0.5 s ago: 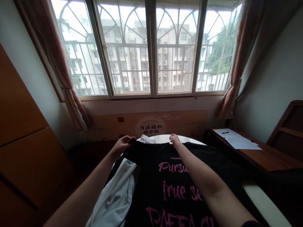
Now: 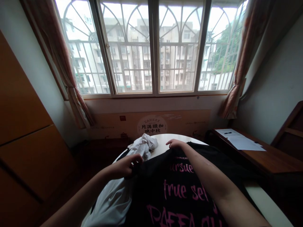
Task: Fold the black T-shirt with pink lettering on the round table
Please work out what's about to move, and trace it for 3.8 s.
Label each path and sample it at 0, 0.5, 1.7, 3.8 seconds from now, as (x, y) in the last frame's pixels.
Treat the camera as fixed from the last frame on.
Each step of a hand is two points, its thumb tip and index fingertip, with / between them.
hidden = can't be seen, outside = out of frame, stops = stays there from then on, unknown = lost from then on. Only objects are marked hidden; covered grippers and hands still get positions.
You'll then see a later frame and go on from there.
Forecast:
left hand: (136, 174)/(143, 166) (132, 184)/(141, 179) (132, 143)/(132, 139) (155, 149)/(157, 147)
right hand: (172, 149)/(166, 145) (173, 159)/(169, 155) (161, 142)/(160, 137) (174, 138)/(174, 136)

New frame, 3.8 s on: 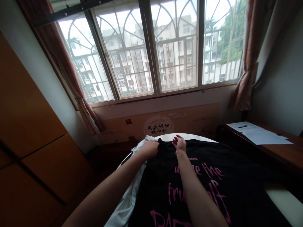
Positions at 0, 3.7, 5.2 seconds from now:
left hand: (157, 151)/(160, 148) (171, 153)/(168, 154) (170, 153)/(168, 155)
right hand: (177, 138)/(177, 135) (269, 164)/(258, 165) (216, 149)/(213, 142)

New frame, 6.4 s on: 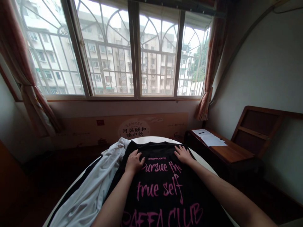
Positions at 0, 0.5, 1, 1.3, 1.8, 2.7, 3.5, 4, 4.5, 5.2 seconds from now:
black T-shirt with pink lettering: (160, 189) (159, 191) (159, 185) (159, 183) (160, 183) (159, 183) (159, 186) stops
left hand: (144, 157)/(142, 154) (145, 158)/(142, 152) (142, 141)/(140, 141) (142, 145)/(141, 144) (145, 142)/(146, 144) (153, 145)/(150, 141) (154, 145)/(152, 143) (154, 145)/(152, 143) unknown

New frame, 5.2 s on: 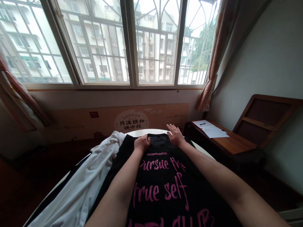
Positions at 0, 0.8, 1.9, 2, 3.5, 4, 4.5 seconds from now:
black T-shirt with pink lettering: (160, 186) (160, 197) (160, 203) (161, 203) outside outside hidden
left hand: (149, 138)/(147, 139) (150, 154)/(146, 144) (212, 192)/(207, 175) (212, 197)/(207, 179) unknown
right hand: (168, 133)/(167, 126) (230, 174)/(225, 161) (210, 169)/(207, 159) (210, 169)/(207, 159) outside outside unknown

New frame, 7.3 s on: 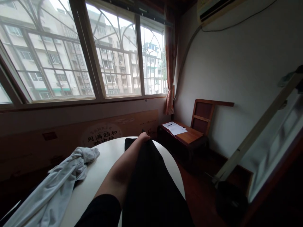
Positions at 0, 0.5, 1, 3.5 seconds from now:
black T-shirt with pink lettering: (154, 186) (157, 189) (154, 196) hidden
left hand: (152, 137)/(150, 136) (159, 143)/(158, 140) outside/(184, 202) unknown

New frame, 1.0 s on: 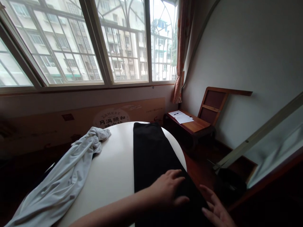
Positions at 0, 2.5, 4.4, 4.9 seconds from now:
black T-shirt with pink lettering: (159, 169) hidden (149, 164) (150, 166)

